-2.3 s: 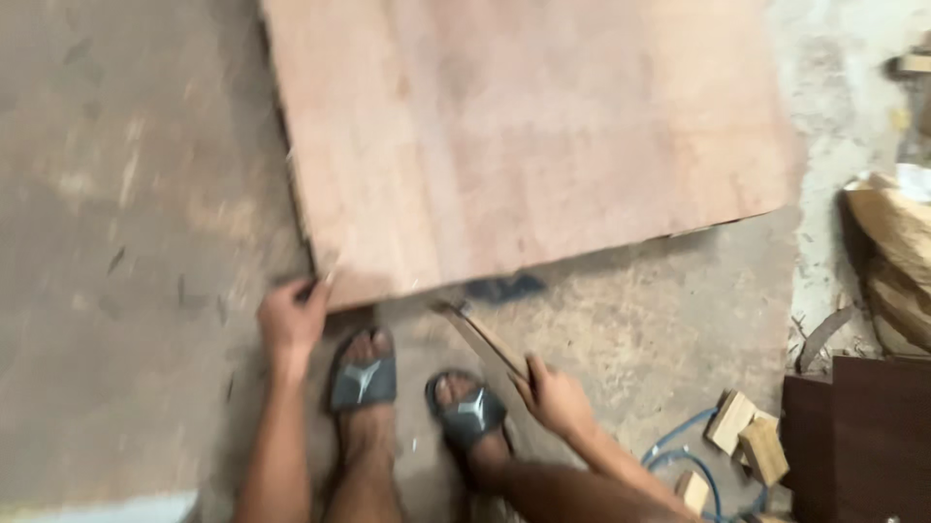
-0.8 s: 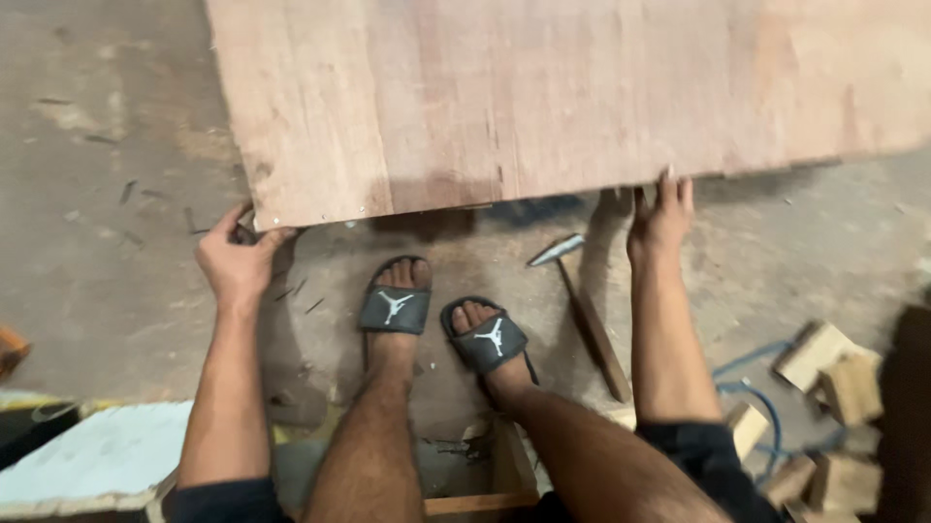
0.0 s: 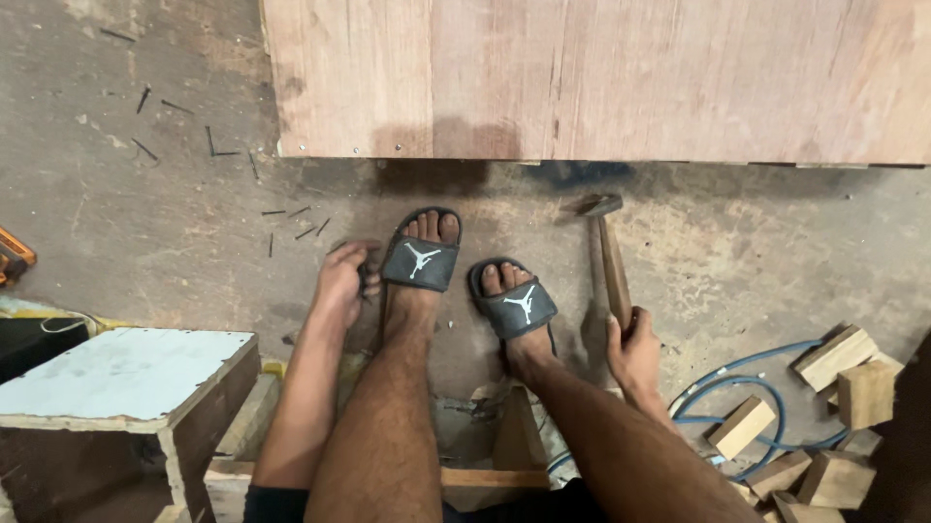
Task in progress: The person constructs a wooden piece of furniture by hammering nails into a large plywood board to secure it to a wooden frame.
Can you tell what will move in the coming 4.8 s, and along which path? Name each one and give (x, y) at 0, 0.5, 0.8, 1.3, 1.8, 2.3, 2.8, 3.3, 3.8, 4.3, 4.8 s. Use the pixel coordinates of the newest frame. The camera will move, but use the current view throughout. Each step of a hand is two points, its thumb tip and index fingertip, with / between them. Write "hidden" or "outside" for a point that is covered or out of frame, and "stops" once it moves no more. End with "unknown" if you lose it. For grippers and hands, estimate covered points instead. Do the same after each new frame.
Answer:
wooden-handled hammer: (612, 264) (578, 237) (566, 235) (614, 271) (638, 238) (613, 229) (644, 230) (628, 225) (607, 227) (580, 259) (589, 236)
handful of dark nails: (364, 275) (353, 286) (358, 286) (464, 136) hidden hidden hidden hidden hidden (443, 179) hidden
single dark nail: hidden hidden hidden (501, 143) (538, 158) (546, 154) stops
left hand: (364, 252)/(378, 248) (350, 268)/(362, 257) (354, 262)/(361, 256) (496, 153)/(499, 144) (528, 161)/(528, 147) (521, 143)/(530, 140) (548, 154)/(557, 143) (551, 158)/(555, 145) (529, 161)/(538, 149) (456, 169)/(435, 140) (473, 159)/(479, 178)
right hand: (613, 321)/(630, 314) (633, 269)/(656, 255) (610, 277)/(632, 259) (600, 339)/(609, 321) (623, 305)/(627, 286) (601, 277)/(598, 278) (630, 286)/(644, 256) (630, 280)/(657, 242) (621, 288)/(644, 251) (627, 286)/(632, 260) (619, 259)/(633, 231)

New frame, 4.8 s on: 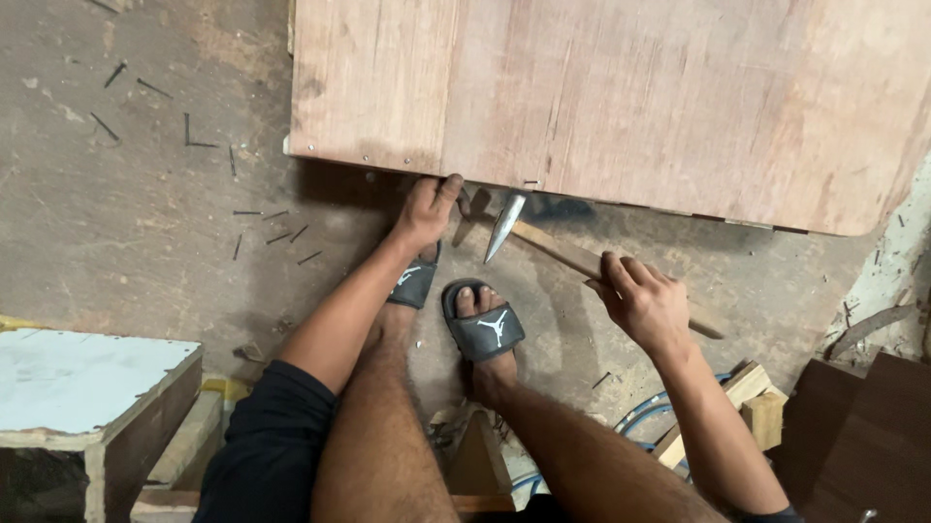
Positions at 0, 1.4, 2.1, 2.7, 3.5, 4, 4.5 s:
wooden-handled hammer: (567, 257) (567, 266) (806, 354) (575, 248) (567, 259) (578, 252) (578, 217)
handful of dark nails: hidden (448, 190) (448, 178) (419, 205) (376, 247) hidden hidden
left hand: (457, 178)/(459, 197) (478, 180)/(463, 180) (475, 173)/(458, 168) (449, 189)/(444, 189) (374, 216)/(375, 210) (490, 170)/(489, 162) (488, 162)/(486, 161)
right hand: (592, 279)/(606, 254) (580, 301)/(581, 281) (578, 294)/(592, 288) (565, 293)/(578, 296) (559, 288)/(563, 295) (571, 287)/(571, 296) (571, 266)/(579, 272)

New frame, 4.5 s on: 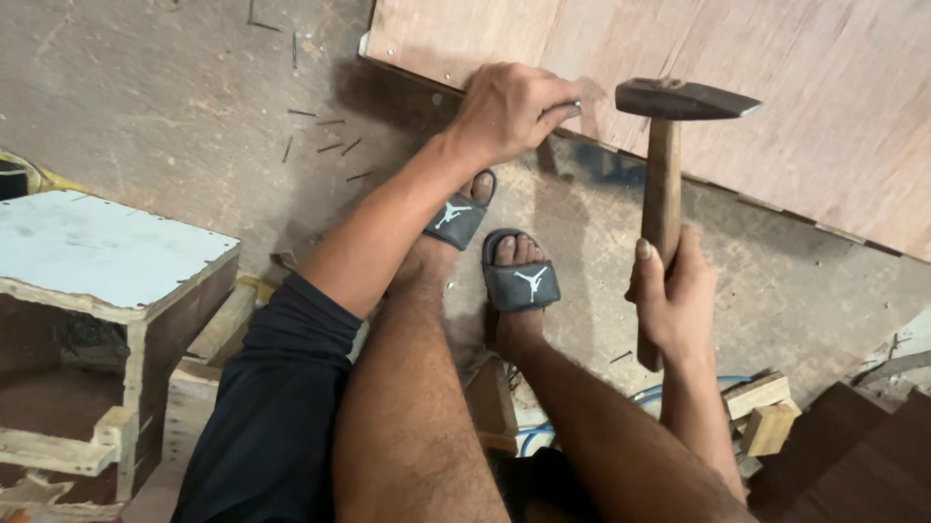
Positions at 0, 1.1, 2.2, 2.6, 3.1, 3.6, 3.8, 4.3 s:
wooden-handled hammer: (663, 189) (832, 325) (654, 229) (651, 222) (633, 200) (642, 214) (632, 202) (640, 211)
handful of dark nails: hidden (409, 165) hidden hidden hidden hidden hidden (391, 180)
single dark nail: (573, 103) hidden (559, 106) (566, 112) (571, 118) (564, 120) (567, 118) (565, 137)
left hand: (578, 109)/(576, 107) (413, 136)/(427, 112) (568, 107)/(568, 95) (571, 120)/(573, 105) (571, 128)/(579, 111) (571, 127)/(572, 114) (572, 130)/(576, 112) (385, 165)/(393, 162)
right hand: (644, 240)/(648, 249) (782, 229)/(757, 228) (634, 267)/(636, 265) (633, 264)/(638, 260) (622, 257)/(640, 234) (635, 271)/(660, 245) (630, 258)/(658, 236) (636, 267)/(656, 268)

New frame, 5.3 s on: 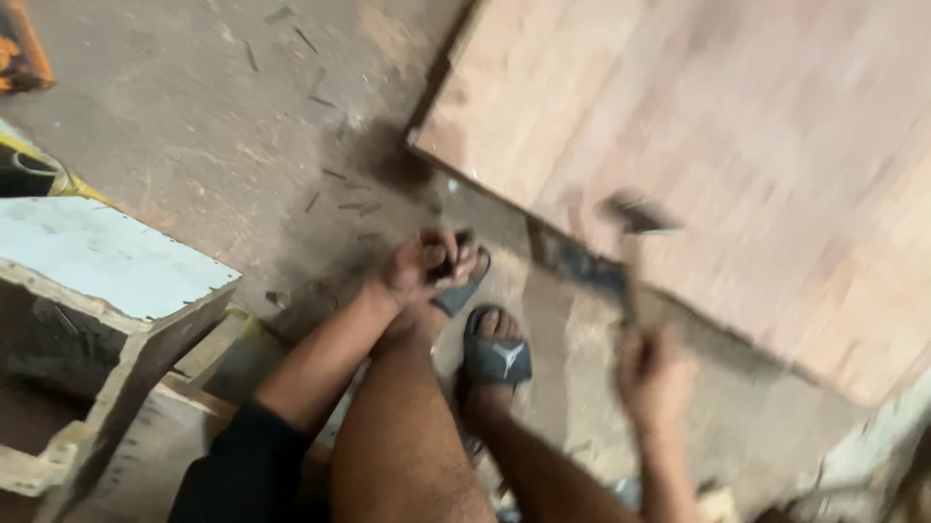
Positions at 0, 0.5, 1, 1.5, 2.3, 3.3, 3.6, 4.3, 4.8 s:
wooden-handled hammer: (633, 279) (620, 277) (673, 290) (658, 282) (802, 429) (662, 299) (673, 274) (822, 404) (784, 439)
handful of dark nails: (441, 263) (520, 192) hidden hidden hidden hidden hidden hidden hidden
single dark nail: hidden (568, 197) (618, 216) (618, 208) (607, 198) (620, 193) (611, 195) stops
left hand: (437, 255)/(447, 261) (555, 204)/(563, 197) (610, 219)/(614, 211) (608, 208)/(625, 202) (536, 68)/(541, 39) (600, 199)/(602, 190) (574, 181)/(581, 179) (546, 133)/(563, 109) (534, 125)/(556, 103)
right hand: (634, 333)/(638, 336) (608, 314)/(619, 323) (652, 319)/(646, 326) (641, 318)/(644, 323) (691, 350)/(692, 342) (646, 332)/(646, 335) (649, 321)/(650, 330) (541, 335)/(550, 329) (695, 333)/(698, 325)

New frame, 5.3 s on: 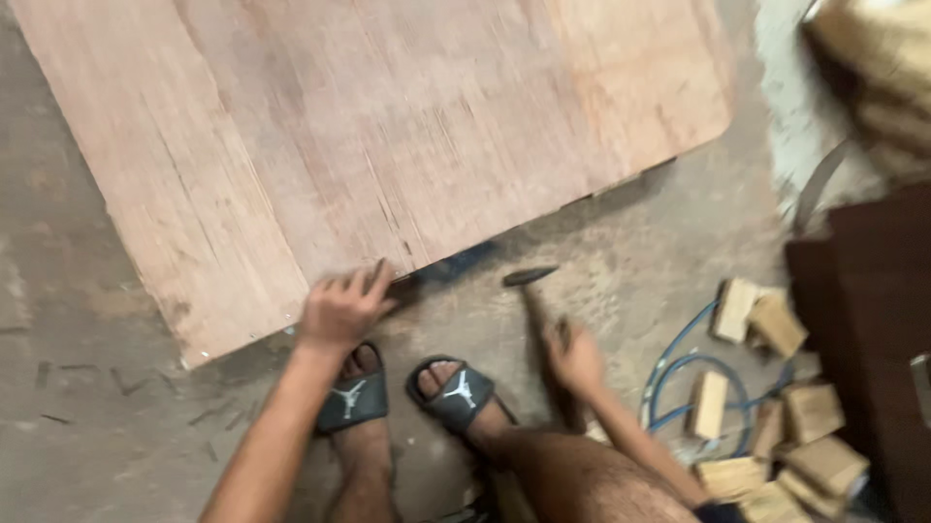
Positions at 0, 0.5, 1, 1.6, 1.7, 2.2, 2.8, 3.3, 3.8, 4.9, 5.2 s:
wooden-handled hammer: (541, 327) (517, 306) (517, 306) (542, 343) (545, 344) (546, 343) (821, 277) (713, 267) (701, 246) (523, 299) (459, 316)
large plywood board on frame: (386, 131) (399, 170) (385, 240) stops
handful of dark nails: hidden hidden (262, 400) (344, 404) (343, 409) (343, 396) (323, 400) (338, 393) (363, 401) (405, 288) hidden
single dark nail: hidden hidden hidden hidden hidden hidden hidden (360, 384) (369, 385) (424, 276) (425, 278)
left hand: (390, 307)/(382, 266) (407, 302)/(408, 270) (248, 371)/(261, 369) (340, 393)/(337, 378) (332, 388)/(332, 381) (345, 390)/(339, 363) (330, 395)/(326, 390) (354, 390)/(357, 380) (367, 387)/(373, 378) (427, 280)/(420, 277) (406, 292)/(405, 276)
right hand: (549, 332)/(560, 327) (533, 227)/(525, 232) (508, 323)/(515, 313) (547, 374)/(566, 356) (550, 375)/(568, 359) (549, 376)/(568, 371) (752, 315)/(741, 318) (701, 302)/(694, 321) (684, 284)/(685, 302) (538, 349)/(543, 323) (517, 371)/(518, 339)

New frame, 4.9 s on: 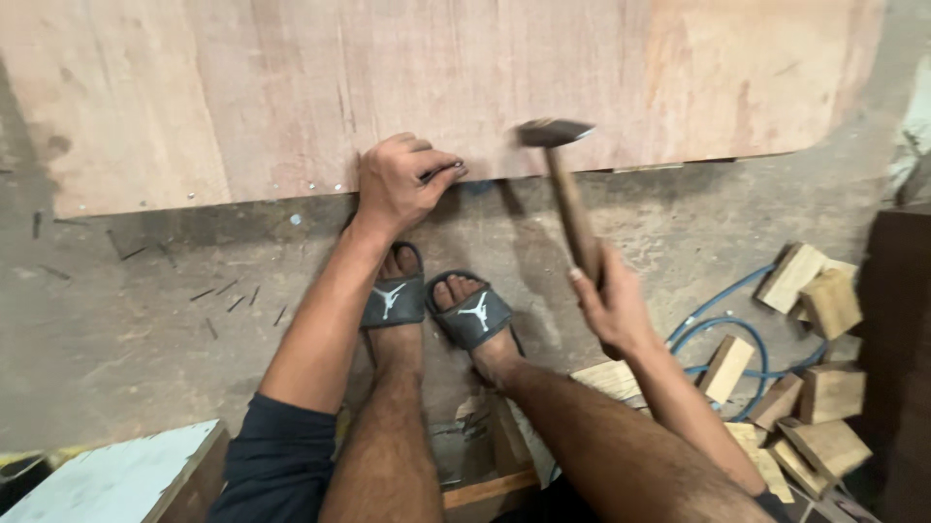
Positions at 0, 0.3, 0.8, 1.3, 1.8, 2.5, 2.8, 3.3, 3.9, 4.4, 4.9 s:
wooden-handled hammer: (572, 211) (505, 219) (510, 230) (512, 266) (617, 213) (728, 265) (548, 274) (543, 262) (553, 238) (541, 217) (558, 228)
handful of dark nails: (428, 176) hidden hidden hidden hidden hidden (338, 290) (402, 199) hidden hidden hidden
single dark nail: hidden hidden hidden hidden hidden hidden hidden (439, 194) (454, 159) (457, 167) (455, 177)
left hand: (457, 171)/(449, 165) (431, 178)/(432, 158) (389, 187)/(391, 165) (427, 187)/(437, 152) (432, 191)/(441, 152) (435, 209)/(440, 166) (339, 280)/(338, 266) (425, 211)/(431, 200) (452, 162)/(452, 154) (454, 170)/(454, 158) (445, 188)/(434, 145)
right hand: (575, 275)/(589, 246) (544, 298)/(554, 260) (534, 301)/(551, 267) (555, 286)/(561, 258) (582, 309)/(584, 278) (707, 278)/(729, 272) (554, 311)/(563, 309) (551, 299)/(559, 301) (561, 274)/(567, 280) (567, 272)/(579, 241) (572, 275)/(584, 245)

